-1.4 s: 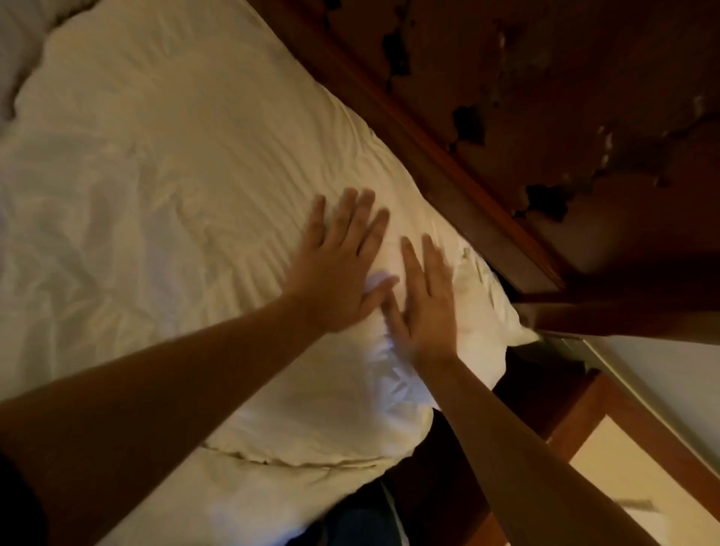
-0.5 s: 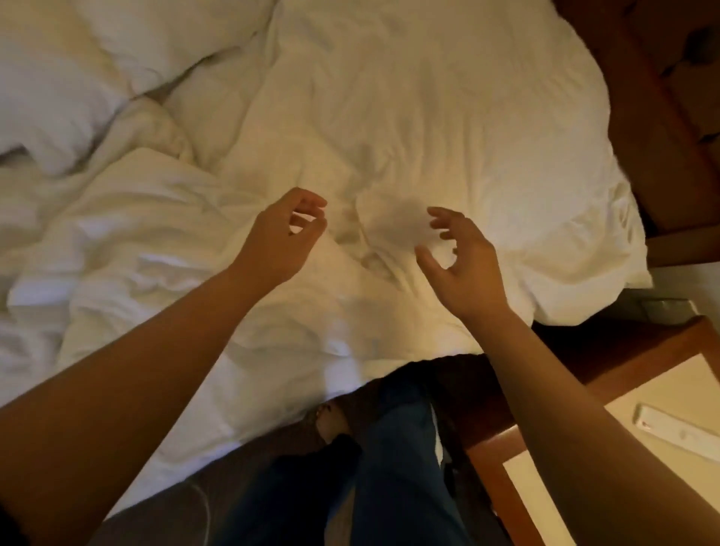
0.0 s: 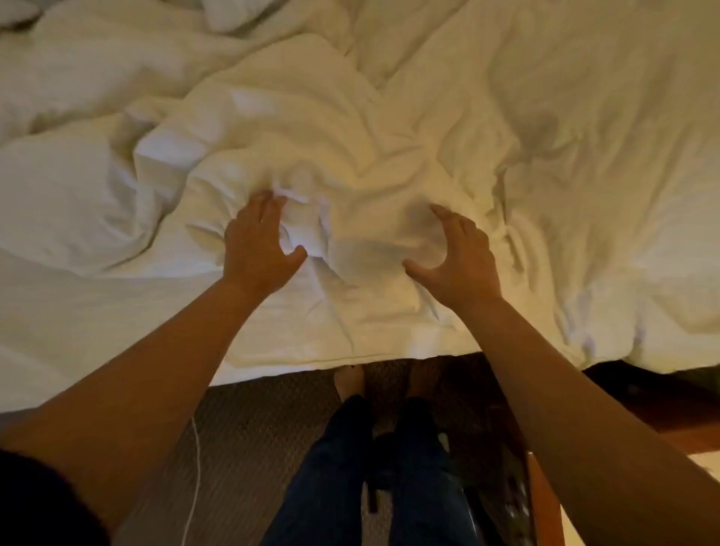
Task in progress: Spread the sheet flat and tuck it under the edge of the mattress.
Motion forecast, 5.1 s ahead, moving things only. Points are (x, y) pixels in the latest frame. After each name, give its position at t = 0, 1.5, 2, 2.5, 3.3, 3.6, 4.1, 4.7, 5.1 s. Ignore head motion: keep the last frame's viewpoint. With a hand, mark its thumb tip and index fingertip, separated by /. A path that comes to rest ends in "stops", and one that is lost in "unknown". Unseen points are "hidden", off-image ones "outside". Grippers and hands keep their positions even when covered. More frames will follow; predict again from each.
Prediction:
white duvet: (371, 158) (405, 171) (392, 216) (364, 250) (439, 197) (423, 187) (388, 213) (380, 208) (359, 222)
left hand: (302, 247)/(281, 202) (383, 201)/(426, 183) (284, 362)/(275, 349) (292, 401)/(287, 392) (396, 259)/(383, 241) (382, 193)/(365, 158) (321, 213)/(287, 185) (326, 236)/(284, 215) (286, 229)/(244, 225)
right hand: (404, 260)/(434, 204) (376, 272)/(402, 228) (412, 374)/(420, 362) (396, 398)/(393, 378) (480, 262)/(495, 224) (441, 208)/(450, 146) (441, 254)/(456, 189) (451, 289)/(434, 266) (384, 290)/(373, 241)

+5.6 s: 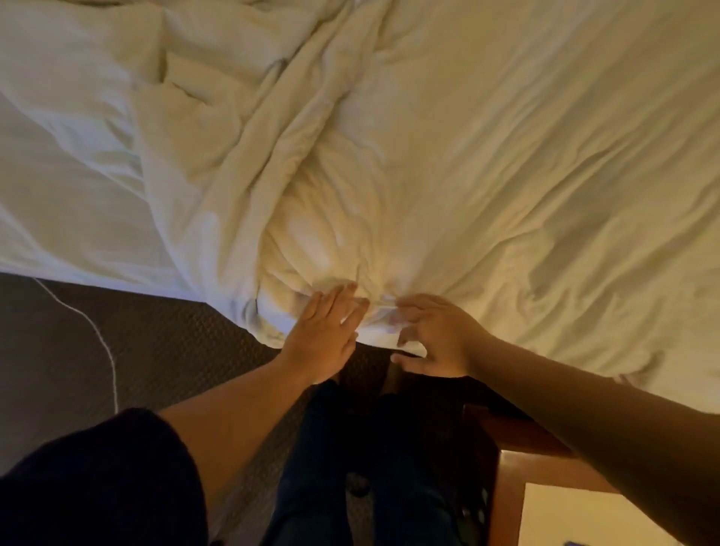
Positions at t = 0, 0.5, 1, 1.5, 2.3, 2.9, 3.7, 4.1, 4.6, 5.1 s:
white duvet: (394, 146) (435, 203) (448, 217) (532, 194) (501, 165) (362, 143) (371, 58) (348, 65) (197, 4) (126, 43)
left hand: (353, 336)/(358, 302) (365, 328)/(368, 320) (392, 356)/(391, 370) (521, 311)/(518, 294) (475, 289)/(465, 284) (236, 259)/(237, 254) (278, 168)/(322, 155) (255, 144)/(257, 132) (86, 67)/(81, 54) outside/(12, 139)
right hand: (391, 357)/(391, 340) (464, 349)/(460, 343) (504, 361)/(482, 360) (560, 380)/(534, 374) (534, 336)/(519, 340) (381, 300)/(371, 306) (259, 188)/(274, 204) (236, 168)/(255, 193) (164, 159)/(163, 173) (126, 234)/(157, 179)

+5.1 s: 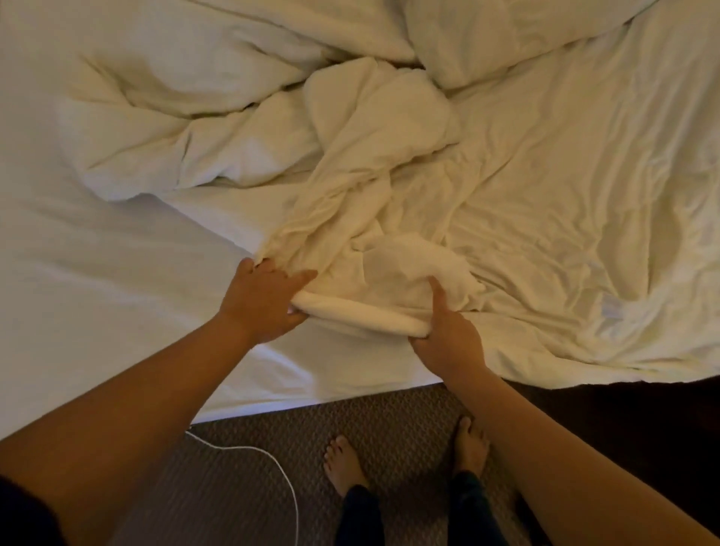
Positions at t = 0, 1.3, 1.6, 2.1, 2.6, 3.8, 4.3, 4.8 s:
white duvet: (439, 180) (473, 211) (475, 230) (495, 200) (442, 198) (449, 205) (459, 226) (474, 203)
left hand: (311, 312)/(304, 280) (368, 399)/(364, 394) (375, 463)/(358, 432) (459, 247)/(452, 225) (374, 239)/(356, 210) (423, 251)/(415, 225) (458, 301)/(426, 259) (465, 240)/(440, 222)
right hand: (412, 331)/(431, 277) (441, 415)/(415, 377) (444, 455)/(411, 414) (481, 261)/(484, 232) (421, 240)/(434, 196) (465, 264)/(480, 219) (466, 299)/(494, 254) (498, 255)/(504, 230)

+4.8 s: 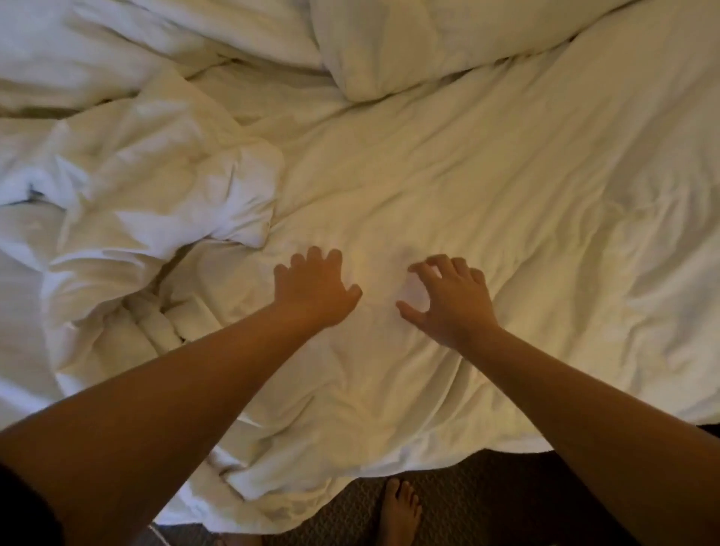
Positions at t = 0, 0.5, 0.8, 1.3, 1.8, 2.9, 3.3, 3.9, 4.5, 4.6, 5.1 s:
white duvet: (371, 236) (403, 233) (442, 223) (467, 223) (511, 221) (573, 219) (422, 209) (242, 204) (141, 212) (137, 214) (100, 212)
left hand: (357, 282)/(333, 257) (342, 227)/(308, 196) (353, 276)/(336, 240) (371, 321)/(353, 306) (505, 365)/(502, 364) (566, 359)/(548, 336) (318, 284)/(307, 262) (19, 292)/(7, 227) outside outside outside
right hand: (398, 302)/(413, 270) (366, 277)/(382, 231) (423, 297)/(417, 261) (525, 349)/(520, 333) (643, 374)/(626, 390) (682, 377)/(689, 393) (432, 294)/(440, 298) (137, 318)/(174, 309) (113, 340)/(125, 334) (105, 336)/(121, 329) outside/(2, 325)

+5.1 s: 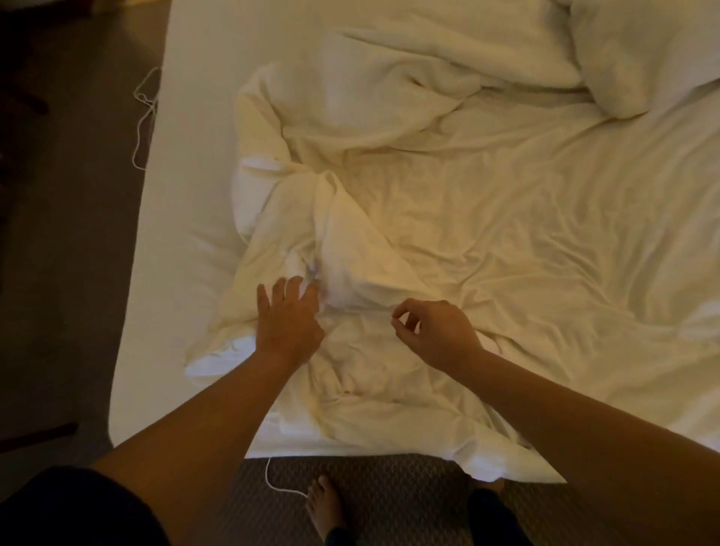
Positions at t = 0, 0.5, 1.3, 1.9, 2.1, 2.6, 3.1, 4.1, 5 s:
white duvet: (472, 236) (401, 256) (336, 282) (396, 275) (396, 275) (464, 261) outside outside (713, 251)
left hand: (318, 325)/(314, 285) (264, 336)/(265, 289) (152, 404)/(146, 347) (232, 357)/(217, 322) (294, 366)/(293, 341) (384, 395)/(387, 379) (652, 354)/(649, 341) outside (701, 277)/(654, 252)
right hand: (394, 322)/(394, 319) (289, 356)/(321, 311) (218, 390)/(217, 370) (343, 378)/(350, 347) (395, 365)/(411, 337) (446, 392)/(446, 392) outside outside outside

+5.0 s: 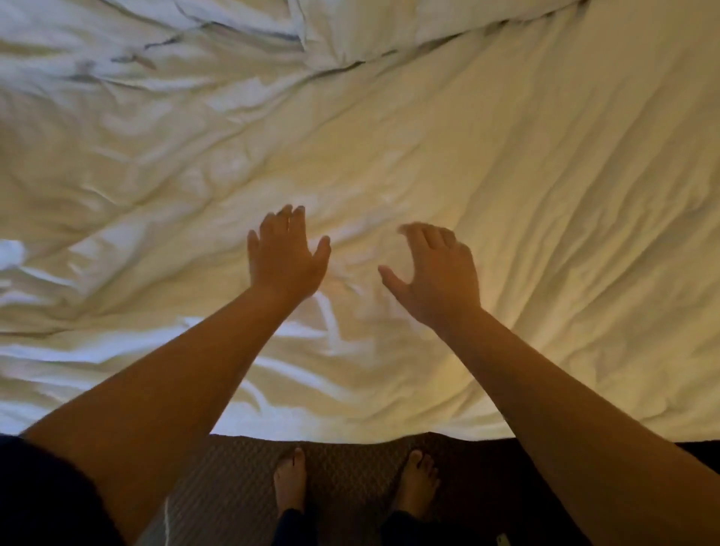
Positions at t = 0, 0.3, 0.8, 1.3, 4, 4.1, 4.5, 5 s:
white duvet: (349, 214) (303, 236) (175, 195) (163, 211) hidden (211, 306) (171, 279) (171, 279)
left hand: (324, 238)/(298, 210) (329, 317)/(304, 264) (166, 210)/(178, 198) (122, 167)/(112, 143) unknown
right hand: (381, 266)/(401, 231) (332, 325)/(346, 268) (254, 223)/(266, 209) (154, 184)/(183, 137) unknown

